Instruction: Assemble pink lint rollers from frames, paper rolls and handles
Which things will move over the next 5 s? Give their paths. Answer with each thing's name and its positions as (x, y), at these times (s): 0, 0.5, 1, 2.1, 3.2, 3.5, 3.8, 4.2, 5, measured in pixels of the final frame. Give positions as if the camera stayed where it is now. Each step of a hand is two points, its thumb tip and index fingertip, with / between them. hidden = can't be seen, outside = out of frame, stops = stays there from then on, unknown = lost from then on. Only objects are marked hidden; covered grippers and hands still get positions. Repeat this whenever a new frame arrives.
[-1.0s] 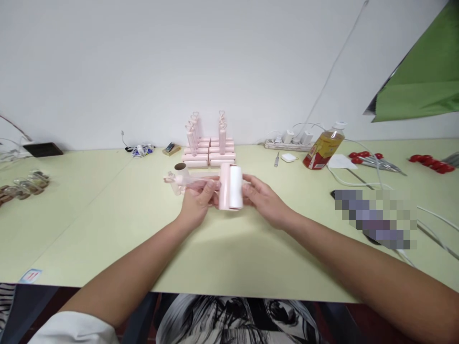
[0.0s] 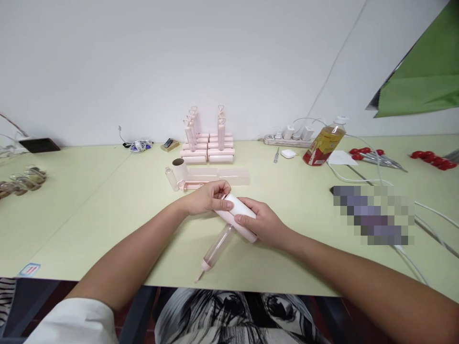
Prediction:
white paper roll: (240, 208) (251, 197) (249, 199) (244, 194) (236, 186) (239, 188) (246, 185) (268, 165) (261, 167)
clear tube handle: (219, 246) (218, 243) (208, 240) stops
pink handle cap with loop: (204, 268) (203, 265) (186, 250) stops
pink round end cap: hidden hidden hidden hidden (261, 198) (243, 203) stops
left hand: (234, 207)/(225, 198) (237, 205)/(227, 197) (235, 197)/(236, 187) (224, 193)/(228, 182) (224, 179)/(217, 177) (225, 178)/(220, 179) (229, 178)/(227, 177) (233, 192)/(237, 192) (228, 194)/(224, 201)
right hand: (235, 218)/(228, 207) (245, 198)/(245, 186) (247, 209)/(241, 190) (256, 192)/(251, 180) (258, 198)/(253, 188) (252, 207)/(247, 175) (250, 194)/(251, 179) (262, 160)/(269, 151) (257, 181)/(255, 171)

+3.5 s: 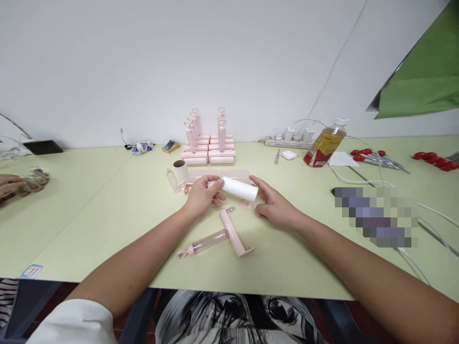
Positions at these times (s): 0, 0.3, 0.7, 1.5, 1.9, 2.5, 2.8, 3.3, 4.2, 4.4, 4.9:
pink lint roller frame: (233, 233) (233, 233) (233, 233) (233, 233) (239, 214) (249, 211) (258, 198) (233, 185) (236, 187) stops
white paper roll: (240, 189) (246, 186) (269, 166) (260, 168) stops
clear tube handle: (209, 242) (209, 242) (209, 242) (209, 242) (223, 217) (231, 208) (230, 197) (235, 222) (229, 212) (232, 209) (251, 199)
pink handle cap with loop: (186, 252) (186, 252) (186, 252) (186, 252) hidden hidden hidden hidden hidden hidden (228, 203)
left hand: (226, 179)/(221, 181) (230, 180)/(228, 178) (234, 193)/(238, 193) (229, 195)/(225, 203) (231, 223)/(223, 221) (239, 216)/(239, 203) (231, 202)/(224, 199) (239, 233)/(235, 209) (235, 222)/(230, 200) (236, 217)/(232, 197) (238, 210)/(229, 213)
right hand: (253, 208)/(248, 177) (251, 195)/(252, 180) (263, 161)/(269, 152) (258, 182)/(256, 173) (242, 206)/(238, 214) (248, 204)/(238, 201) (258, 193)/(251, 193) (240, 183)/(241, 186) (250, 209)/(245, 209) (249, 210)/(238, 199) (252, 197)/(249, 197)

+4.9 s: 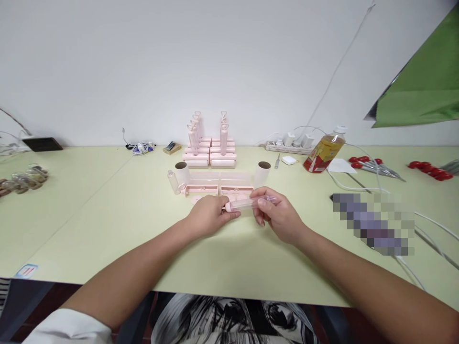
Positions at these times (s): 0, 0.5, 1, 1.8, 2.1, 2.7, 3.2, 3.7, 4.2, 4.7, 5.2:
white paper roll: (263, 174) (263, 174) (263, 174) (263, 174) (263, 174) (263, 174) (263, 174) (263, 174) (263, 174) (272, 171) (283, 176)
clear tube handle: (251, 203) (268, 218) (272, 182) (266, 178) stops
pink handle cap with loop: (228, 206) (223, 215) (233, 211) (244, 205) (265, 192) (258, 188) stops
left hand: (238, 213)/(228, 216) (243, 226)/(226, 226) (238, 218)/(235, 215) (245, 213)/(235, 205) (243, 216)/(239, 211) (241, 221)/(238, 224) (239, 227)/(239, 228) (239, 227)/(239, 228) (239, 227)/(238, 227) (239, 226)/(237, 227) (241, 220)/(243, 201)
right hand: (253, 201)/(249, 201) (259, 221)/(248, 214) (261, 189)/(271, 194) (249, 204)/(247, 204) (264, 192)/(266, 196) (266, 197)/(263, 198) (260, 206)/(271, 211) (260, 207)/(270, 211) (262, 177)/(264, 160) (280, 165)/(279, 176) (282, 171)/(280, 185)

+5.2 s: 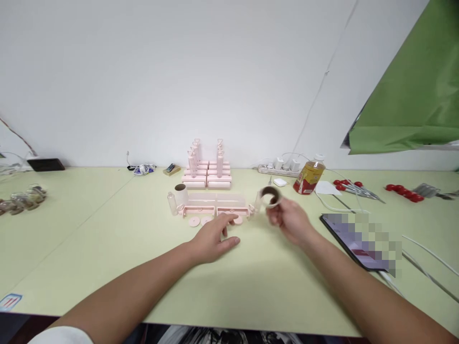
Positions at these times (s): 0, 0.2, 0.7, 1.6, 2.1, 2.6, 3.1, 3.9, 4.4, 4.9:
white paper roll: (268, 200) (233, 232) (221, 217) (230, 223) (230, 221) (235, 233) (235, 232) (240, 260) (229, 234) (231, 223)
pink round end cap: (237, 220) (237, 220) (237, 220) (241, 235) (244, 224) (247, 222) (247, 222) (254, 249) (219, 217) hidden
pink round end cap: (226, 219) (226, 219) (226, 219) (226, 219) (226, 219) (226, 219) (226, 219) (226, 219) (234, 218) (243, 216)
left hand: (238, 241)/(239, 222) (243, 246)/(243, 228) (230, 226)/(223, 221) (238, 236)/(234, 224) (237, 232)/(235, 216) (241, 248)/(239, 234) (240, 247)/(238, 236) (242, 284)/(252, 243) (234, 234)/(218, 218) (223, 214)/(208, 220)
right hand: (273, 193)/(272, 206) (240, 219)/(242, 238) (243, 236)/(237, 232) (243, 243)/(247, 240) (243, 228)/(246, 229) (249, 226)/(250, 222) (247, 229)/(246, 222) (248, 223)/(240, 217) (236, 243)/(231, 235) (247, 240)/(243, 234)

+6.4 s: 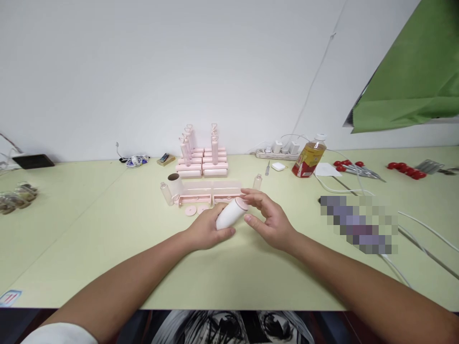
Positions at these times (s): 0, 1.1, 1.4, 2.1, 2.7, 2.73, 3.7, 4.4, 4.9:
pink lint roller frame: (225, 199) (225, 199) (229, 198) (231, 202) (227, 206) (227, 206) (239, 233) (236, 224) (232, 208)
white paper roll: (231, 214) (227, 218) (228, 220) (231, 224) (231, 226) (232, 226) (229, 220) (224, 217) (219, 207)
left hand: (234, 231)/(236, 206) (230, 233)/(232, 198) (231, 238)/(235, 201) (232, 245)/(241, 205) (232, 246)/(243, 208) (232, 246)/(243, 208) (233, 239)/(238, 202) (234, 227)/(230, 194) unknown
right hand: (246, 215)/(243, 201) (247, 213)/(243, 207) (246, 209)/(241, 203) (245, 207)/(239, 202) (244, 206)/(239, 206) (244, 207)/(239, 206) (240, 218)/(236, 205) (234, 219)/(232, 197) (223, 229)/(219, 220)

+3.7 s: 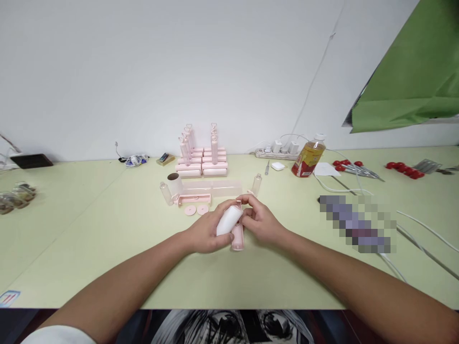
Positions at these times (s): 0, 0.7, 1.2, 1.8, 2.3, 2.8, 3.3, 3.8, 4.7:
pink lint roller frame: (238, 232) (235, 223) (231, 208) (233, 208) (220, 198) (226, 207) (241, 195) (232, 206) (222, 221)
white paper roll: (229, 220) (223, 216) (219, 206) (218, 207) (210, 198) (217, 208) (233, 195) (223, 206) (214, 217)
left hand: (232, 238)/(237, 201) (234, 226)/(229, 194) unknown
right hand: (240, 217)/(235, 204) (234, 218)/(232, 196) (222, 228)/(218, 219) (221, 232)/(218, 215) (220, 239)/(220, 238) (223, 232)/(227, 229) (239, 215)/(235, 220) (230, 228)/(231, 227) (248, 201)/(249, 202)

